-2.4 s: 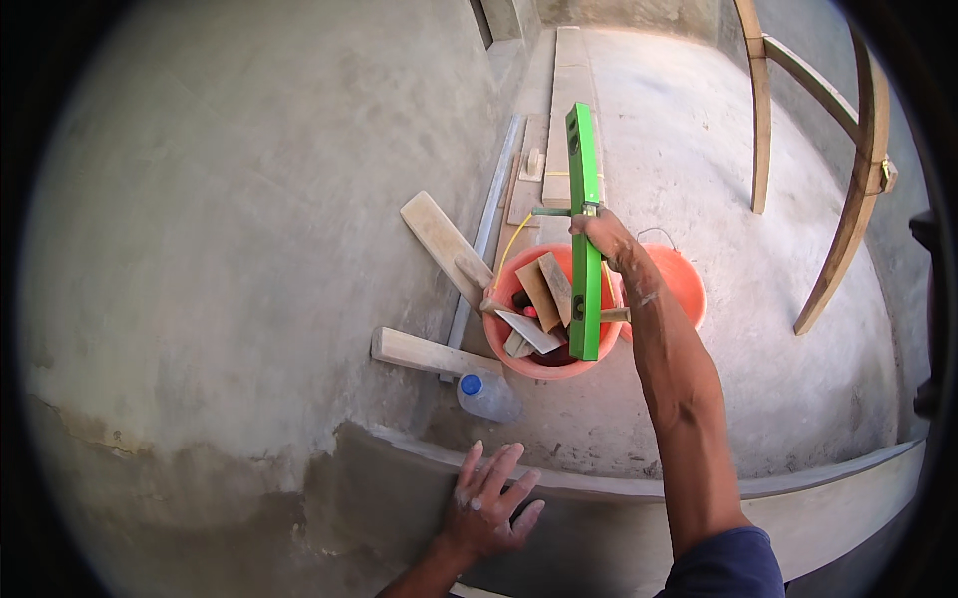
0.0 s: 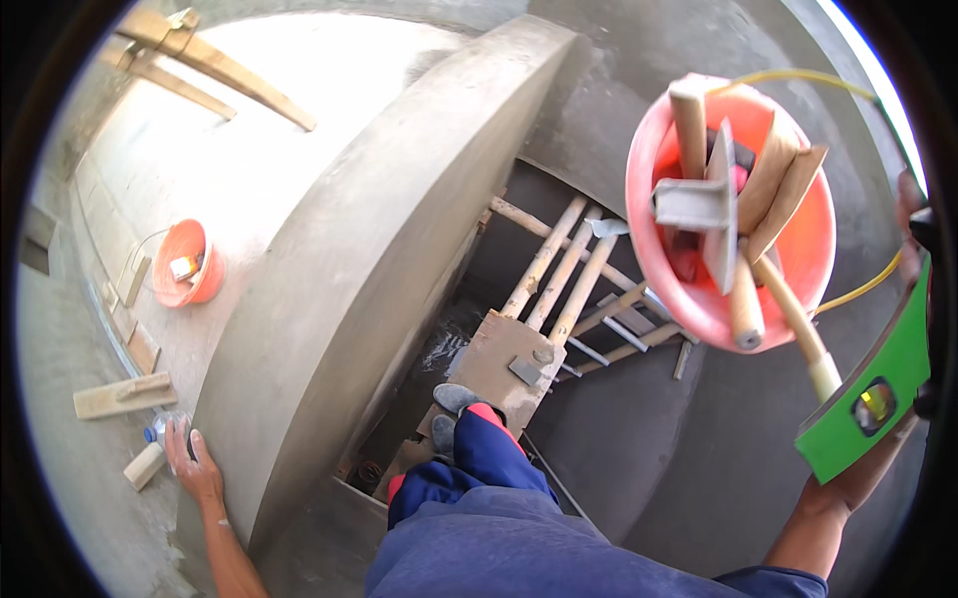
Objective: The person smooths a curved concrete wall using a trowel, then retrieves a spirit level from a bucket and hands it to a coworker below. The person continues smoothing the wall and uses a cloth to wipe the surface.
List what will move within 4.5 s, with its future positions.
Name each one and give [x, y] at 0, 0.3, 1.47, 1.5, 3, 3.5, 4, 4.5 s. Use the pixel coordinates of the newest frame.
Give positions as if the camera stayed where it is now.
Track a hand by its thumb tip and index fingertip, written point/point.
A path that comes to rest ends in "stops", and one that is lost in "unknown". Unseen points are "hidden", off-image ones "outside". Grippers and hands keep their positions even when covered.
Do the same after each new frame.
green spirit level: hidden [817, 384] [667, 403] [670, 398] [548, 245] [556, 249] [560, 257] [548, 244]
orange bucket of trowels with yellow handle: hidden [700, 384] [615, 393] [619, 390] [504, 443] [490, 446] stops
left hand: [190, 436]/[181, 421] [183, 430]/[172, 417] [633, 448]/[630, 408] [633, 442]/[629, 406] [522, 268]/[520, 251] [531, 269]/[527, 253] [534, 277]/[533, 258] [521, 266]/[519, 248]

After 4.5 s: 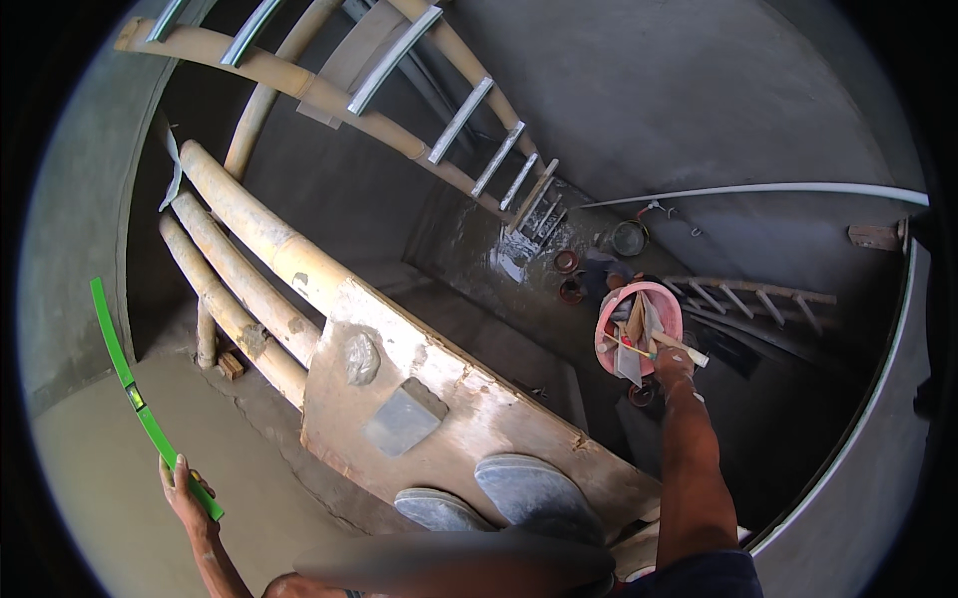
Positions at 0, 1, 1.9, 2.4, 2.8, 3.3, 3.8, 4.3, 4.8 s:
green spirit level: [138, 399] [322, 141] [243, 164] [249, 159] [269, 154] [302, 145] [514, 181] [594, 224] [664, 329]
orange bucket of trowels with yellow handle: [638, 330] [684, 286] [609, 306] [601, 306] [599, 300] [580, 283] stops
left hand: [180, 458]/[170, 447] [280, 233]/[257, 209] [249, 234]/[230, 212] [257, 236]/[237, 211] [269, 233]/[250, 211] [277, 221]/[264, 212] [447, 280]/[468, 263] [547, 362]/[544, 324] [235, 423]/[236, 407]
right hand: [651, 350]/[657, 347] [724, 365]/[733, 350] [626, 337]/[635, 330] [613, 324]/[617, 319] [628, 334]/[637, 329] [695, 276]/[666, 224] [495, 280]/[486, 250] [603, 313]/[593, 289] [658, 369]/[666, 358]

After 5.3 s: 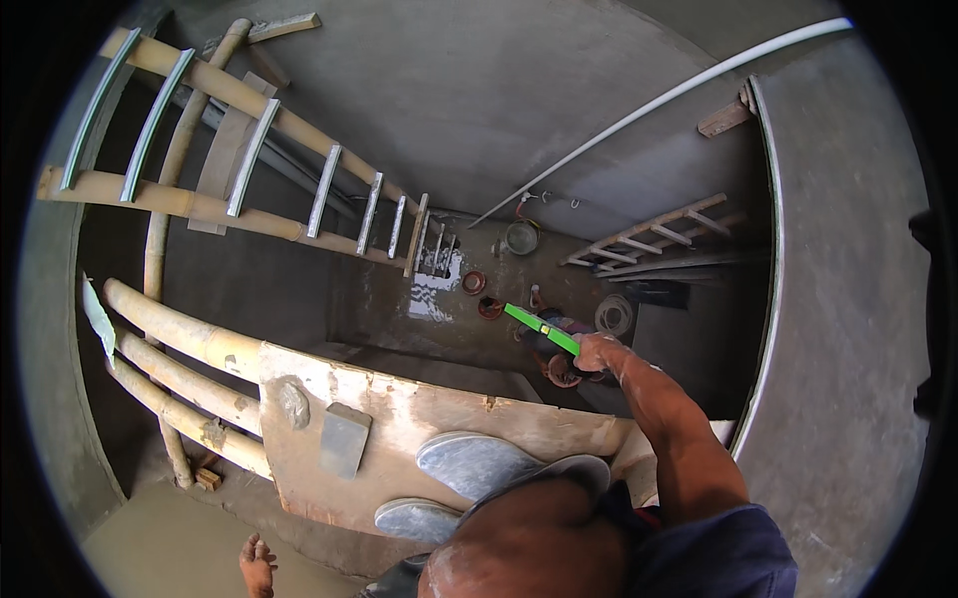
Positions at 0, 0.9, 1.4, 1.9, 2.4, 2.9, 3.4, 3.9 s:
green spirit level: [548, 330] [525, 333] [513, 326] [547, 334] [561, 337] [564, 341] [537, 320] hidden
left hand: [260, 544]/[258, 536] [250, 540]/[248, 532] [250, 539]/[247, 529] [256, 543]/[253, 535] [253, 542]/[251, 535] [249, 548]/[246, 541] [248, 550]/[243, 541] [161, 539]/[146, 517]
right hand: [577, 356]/[577, 343] [557, 355]/[554, 346] [538, 353]/[545, 346] [573, 359]/[576, 354] [582, 355]/[583, 350] [585, 361]/[586, 357] [580, 326]/[595, 321] [481, 303]/[487, 289]

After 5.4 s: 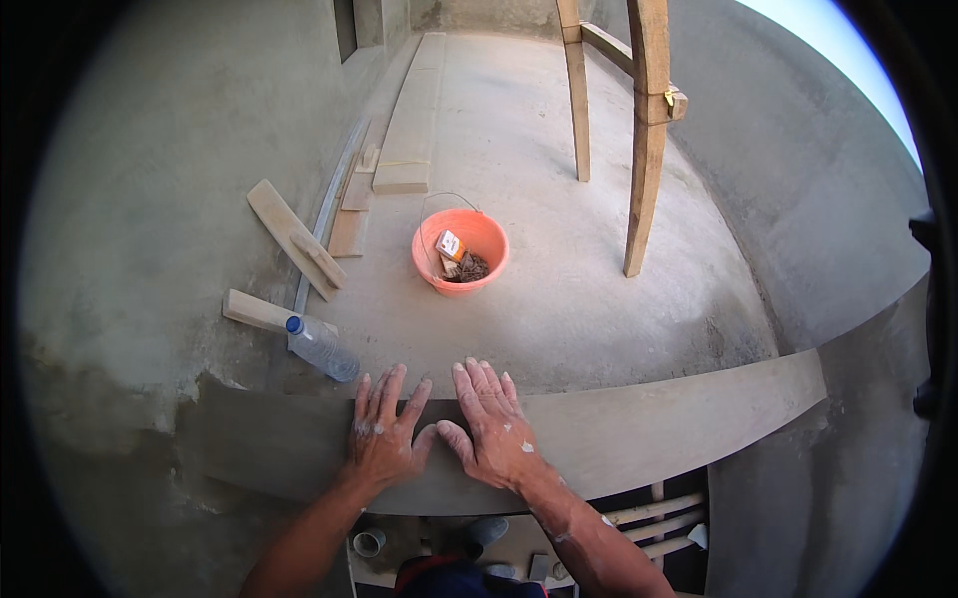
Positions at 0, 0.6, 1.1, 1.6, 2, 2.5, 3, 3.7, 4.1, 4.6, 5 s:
orange bucket with nails and small box: [460, 251] [455, 246] [520, 211] [669, 562] outside outside outside outside outside outside outside
left hand: [430, 432]/[425, 385] [453, 441]/[445, 397] [433, 434]/[433, 393] [393, 395]/[405, 364] [348, 349]/[351, 320] [649, 385]/[677, 356] [671, 516]/[682, 511] [584, 535]/[593, 535] [566, 542]/[574, 542] [553, 524]/[558, 523] [556, 512]/[561, 508]
right hand: [451, 418]/[473, 369] [428, 222]/[446, 228] [563, 123]/[561, 138] unknown

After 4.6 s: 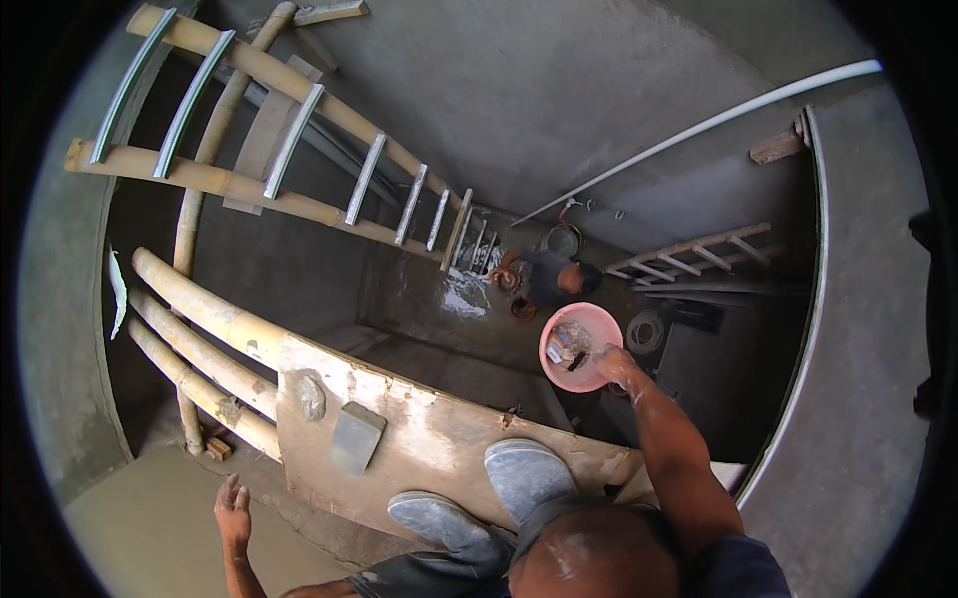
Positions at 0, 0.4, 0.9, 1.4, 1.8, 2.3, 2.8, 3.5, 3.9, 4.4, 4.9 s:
orange bucket with nails and small box: [581, 347] [565, 346] [566, 331] [537, 321] [537, 321] hidden hidden hidden hidden hidden hidden
left hand: [244, 493]/[238, 478] [238, 507]/[233, 495] [232, 514]/[225, 502] [232, 507]/[225, 493] [222, 494]/[218, 481] [195, 472]/[191, 461] [301, 405]/[302, 364] [378, 363]/[392, 347] [386, 334]/[380, 338] [394, 361]/[401, 353] [379, 335]/[378, 319]
right hand: [594, 356]/[601, 354] [576, 362]/[583, 360] [575, 351]/[581, 347] [576, 363]/[580, 357] [577, 361]/[576, 362] [504, 361]/[496, 327] [398, 309]/[402, 294] [347, 348]/[351, 343] [351, 350]/[355, 342] [363, 358]/[365, 347] [343, 349]/[345, 344]

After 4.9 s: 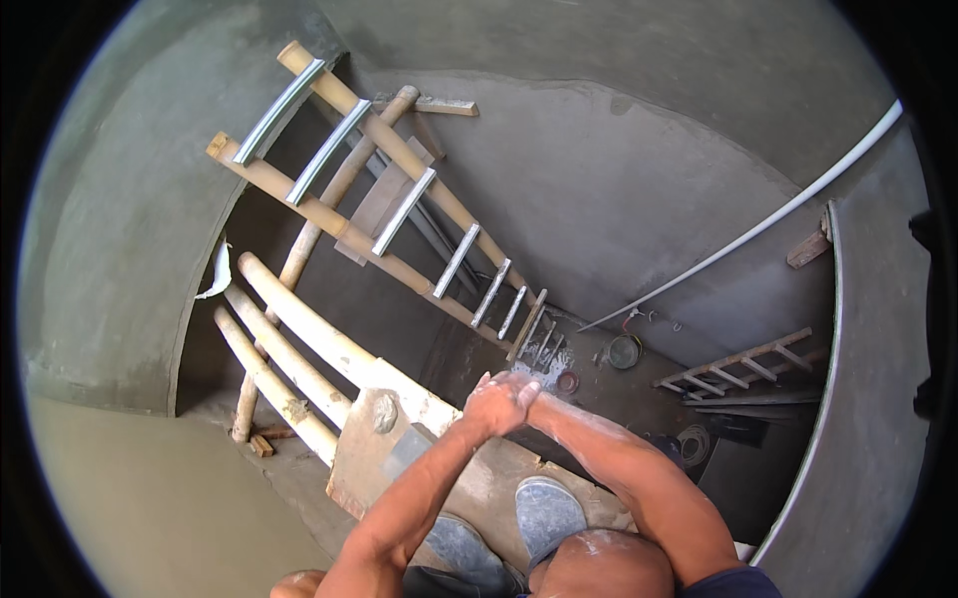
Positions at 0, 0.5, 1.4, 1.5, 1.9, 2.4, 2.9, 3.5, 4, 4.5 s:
left hand: [547, 399]/[544, 386] [546, 405]/[539, 391] [394, 381]/[387, 350] [344, 394]/[336, 364] [316, 438]/[309, 419] [373, 462]/[371, 454] [352, 454]/[354, 450] [321, 498]/[322, 493] [301, 500]/[300, 497] [319, 553]/[316, 549]
right hand: [497, 407]/[498, 404] [503, 401]/[501, 377] [603, 382]/[604, 377] [626, 391]/[623, 385] [626, 323]/[633, 318] [631, 426]/[630, 421] [605, 415]/[596, 405] [626, 334]/[621, 316] [523, 332]/[527, 322] [513, 374]/[523, 363]

